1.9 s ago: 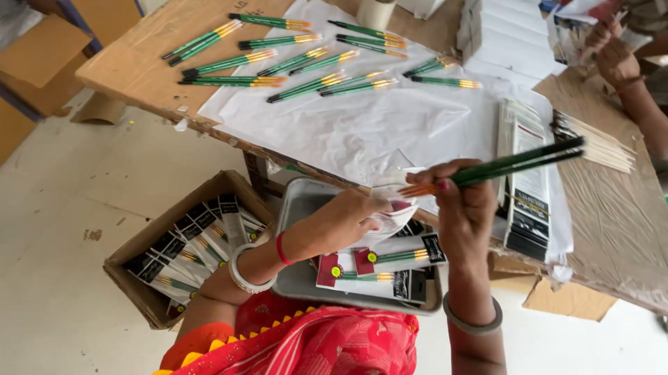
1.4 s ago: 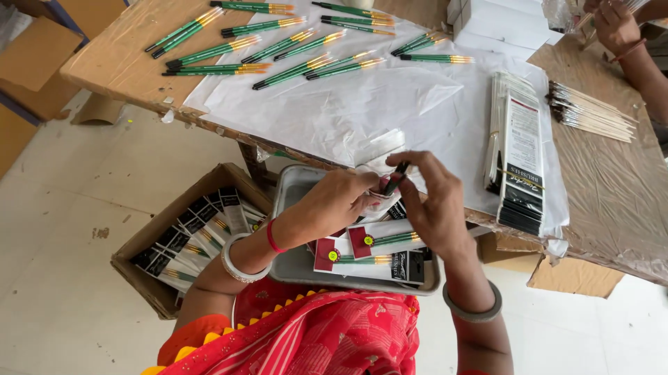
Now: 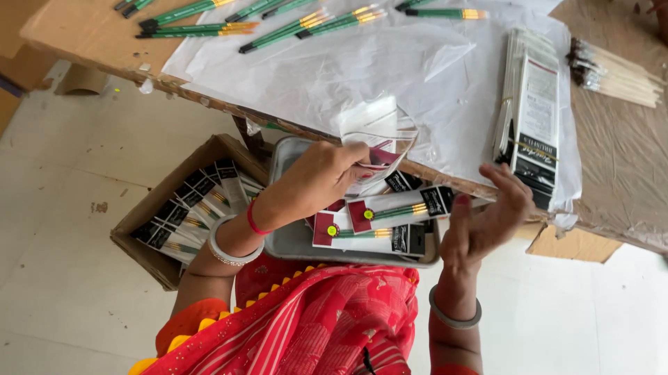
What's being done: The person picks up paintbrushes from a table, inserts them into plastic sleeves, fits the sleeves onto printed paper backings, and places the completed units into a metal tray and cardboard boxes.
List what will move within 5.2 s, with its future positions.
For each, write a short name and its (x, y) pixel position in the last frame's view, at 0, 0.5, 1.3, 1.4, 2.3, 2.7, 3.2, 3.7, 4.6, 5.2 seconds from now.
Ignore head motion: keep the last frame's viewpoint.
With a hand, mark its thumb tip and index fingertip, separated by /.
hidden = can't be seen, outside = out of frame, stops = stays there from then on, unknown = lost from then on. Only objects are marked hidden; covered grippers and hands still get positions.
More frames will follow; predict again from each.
printed plastic brush sleeve: (376, 172) (372, 190) (381, 186) (384, 183) (351, 186) (340, 194) (341, 183) (360, 199) (415, 205) (376, 217)
thin stack of printed plastic sleeves: (371, 125) (351, 212) (350, 197) (356, 181) (371, 167) (377, 165) (358, 170) (356, 173) (311, 158) (270, 147)
left hand: (365, 170)/(364, 166) (358, 171)/(342, 123) (351, 184)/(368, 182) (358, 180)/(375, 177) (378, 190)/(389, 181) (379, 199)/(389, 179) (363, 201)/(375, 179) (356, 202)/(365, 192) (328, 187)/(326, 182) (287, 177)/(286, 172)
right hand: (448, 195)/(465, 174) (370, 227)/(375, 207) (379, 232)/(382, 231) (379, 234)/(381, 230) (390, 234)/(396, 217) (386, 192)/(388, 175) (479, 216)/(477, 206) (404, 213)/(406, 212) (407, 229)/(403, 214) (390, 251)/(381, 196)

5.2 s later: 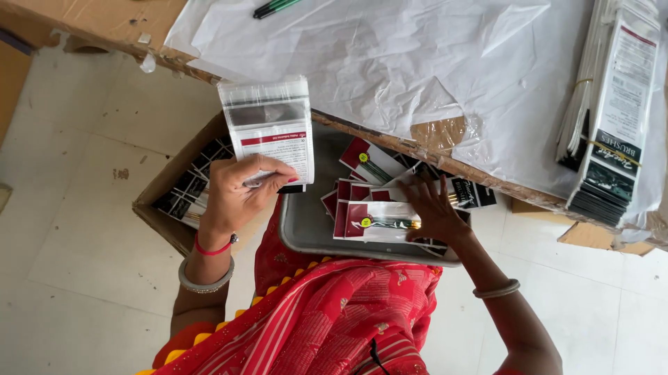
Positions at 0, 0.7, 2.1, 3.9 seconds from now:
bunch of green paintbrushes: (388, 223) (356, 240) stops
printed plastic brush sleeve: (391, 222) (363, 237) stops
printed plastic brush sleeve: (269, 146) (266, 152) (343, 185) (386, 174)
thin stack of printed plastic sleeves: (269, 141) (264, 146) (344, 179) (385, 170)
left hand: (289, 176)/(288, 171) (288, 181)/(284, 176) (353, 207)/(358, 172) unknown
right hand: (405, 241)/(400, 181) (352, 198)/(359, 173) unknown

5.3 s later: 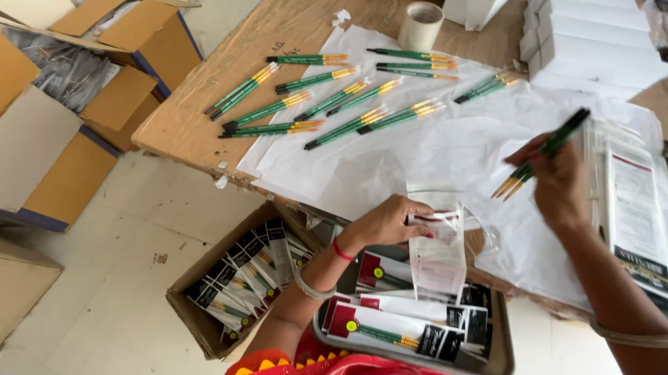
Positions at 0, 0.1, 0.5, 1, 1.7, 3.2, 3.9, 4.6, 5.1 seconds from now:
bunch of green paintbrushes: (543, 153) (549, 176) (550, 235) hidden hidden hidden hidden hidden hidden
printed plastic brush sleeve: (436, 253) (438, 260) (457, 282) (448, 305) (426, 319) (431, 368) (410, 365) (411, 341) (412, 352)
printed plastic brush sleeve: hidden hidden hidden hidden hidden hidden hidden (405, 287) (418, 304)
thin stack of printed plastic sleeves: (436, 234) (437, 238) (454, 243) (449, 248) (447, 273) (434, 314) (414, 307) (405, 287) (418, 302)
left hand: (433, 239)/(437, 218) (432, 248)/(436, 226) (442, 294)/(461, 274) (444, 299)/(451, 290) (435, 310)/(432, 300) (424, 358)/(451, 340) (410, 341)/(421, 333) (394, 322)/(395, 315) (411, 326)/(418, 303)
right hand: (543, 153)/(539, 146) (527, 193)/(522, 186) (505, 255)/(509, 239) (472, 307)/(472, 284) (421, 334)/(424, 309) (533, 363)/(532, 356) (463, 347)/(463, 347) (421, 348)/(426, 329) (404, 345)/(409, 317)

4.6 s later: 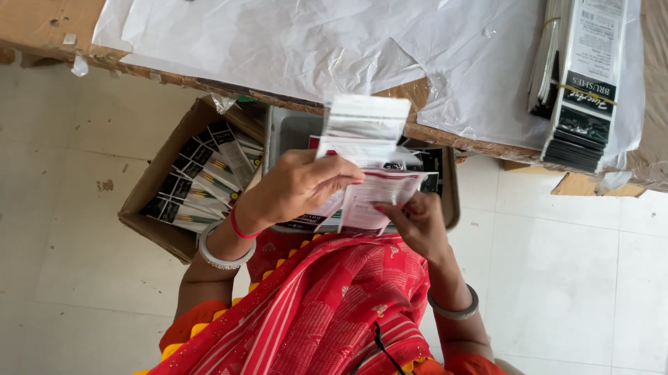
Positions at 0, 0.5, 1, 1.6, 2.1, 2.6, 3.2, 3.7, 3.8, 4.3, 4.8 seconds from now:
bunch of green paintbrushes: outside outside outside outside outside outside (517, 22) (413, 94) (397, 106) (411, 130) hidden
printed plastic brush sleeve: (360, 141) (373, 153) (374, 167) (368, 79) (363, 84) (366, 90) (391, 116) (378, 140) (389, 131) (384, 176) (369, 189)
thin stack of printed plastic sleeves: (360, 141) (373, 151) (376, 146) (361, 51) (357, 58) (360, 58) (389, 79) (373, 52) (389, 60) (405, 93) (340, 190)
left hand: (351, 181)/(351, 172) (369, 179)/(373, 151) (375, 181)/(384, 154) (357, 39)/(351, 35) (358, 58)/(357, 53) (358, 56)/(357, 46) (376, 126)/(397, 100) (394, 133)/(389, 114) (392, 134)/(389, 114) (394, 153)/(381, 143) (377, 163)/(394, 131)
right hand: (388, 209)/(392, 190) (369, 207)/(372, 179) (415, 133)/(401, 150) outside outside outside (463, 42)/(472, 13) (410, 125)/(394, 92) (415, 152)/(427, 95) (389, 175)/(405, 141) (367, 186)/(365, 178)

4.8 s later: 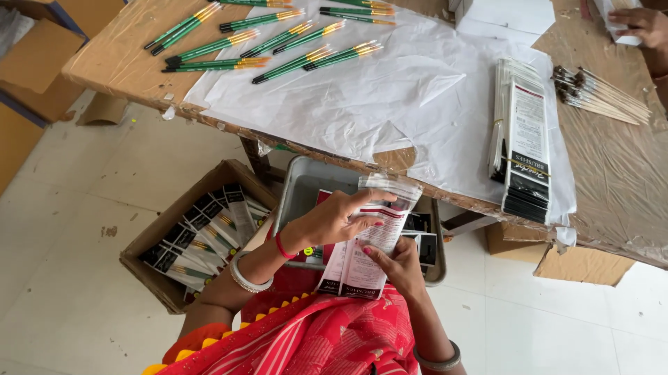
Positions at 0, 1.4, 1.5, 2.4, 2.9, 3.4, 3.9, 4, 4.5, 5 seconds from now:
bunch of green paintbrushes: hidden hidden hidden hidden hidden (385, 258) (381, 244) stops
bunch of green paintbrushes: (341, 56) (341, 56) (341, 56) (341, 56) (341, 56) (341, 56) (341, 56) (341, 56) (341, 56) (352, 73)
printed plastic brush sleeve: (372, 248) (376, 276) (385, 275) (367, 273) (362, 268) (395, 258) (388, 244) stops
printed plastic brush sleeve: hidden hidden hidden (362, 214) (361, 216) (334, 173) (352, 196) (350, 189) (344, 154) (342, 149)
thin stack of printed plastic sleeves: (350, 245) (388, 214) (390, 215) (362, 214) (361, 216) (334, 171) (353, 186) (350, 179) (332, 140) (338, 140)
left hand: (379, 225)/(393, 200) (395, 251)/(403, 240) (398, 254)/(405, 245) (366, 248)/(373, 236) (357, 248)/(357, 238) (336, 197)/(339, 167) (352, 217)/(356, 188) (348, 207)/(351, 181) (337, 153)/(337, 145) (340, 158)/(340, 155)
right hand: (368, 249)/(365, 243) (395, 247)/(394, 228) (401, 246)/(401, 230) (410, 253)/(412, 252) (394, 253)/(399, 251) (370, 265)/(376, 237) (376, 179)/(373, 194) (373, 166)/(370, 184) (351, 94)/(348, 107) (361, 79)/(358, 66)

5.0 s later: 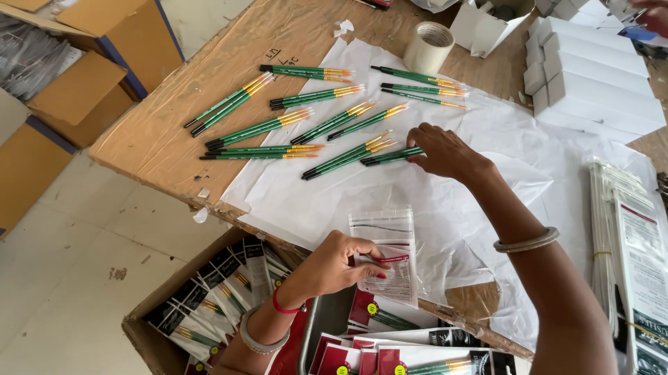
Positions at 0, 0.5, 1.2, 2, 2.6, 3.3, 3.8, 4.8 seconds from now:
bunch of green paintbrushes: (402, 155) (527, 178) outside outside hidden hidden hidden hidden
printed plastic brush sleeve: (386, 262) (379, 264) (422, 373) (448, 365) (453, 374) outside outside outside
thin stack of printed plastic sleeves: (383, 250) (379, 254) (420, 355) (446, 336) (448, 326) outside (439, 352) (389, 347)
left hand: (384, 275)/(383, 268) (377, 272)/(381, 252) outside (436, 374)/(463, 367) outside (418, 359)/(436, 343) outside/(448, 370) outside/(409, 367)
right hand: (411, 161)/(409, 145) (474, 188)/(469, 180) (467, 346)/(453, 350) outside outside outside outside outside

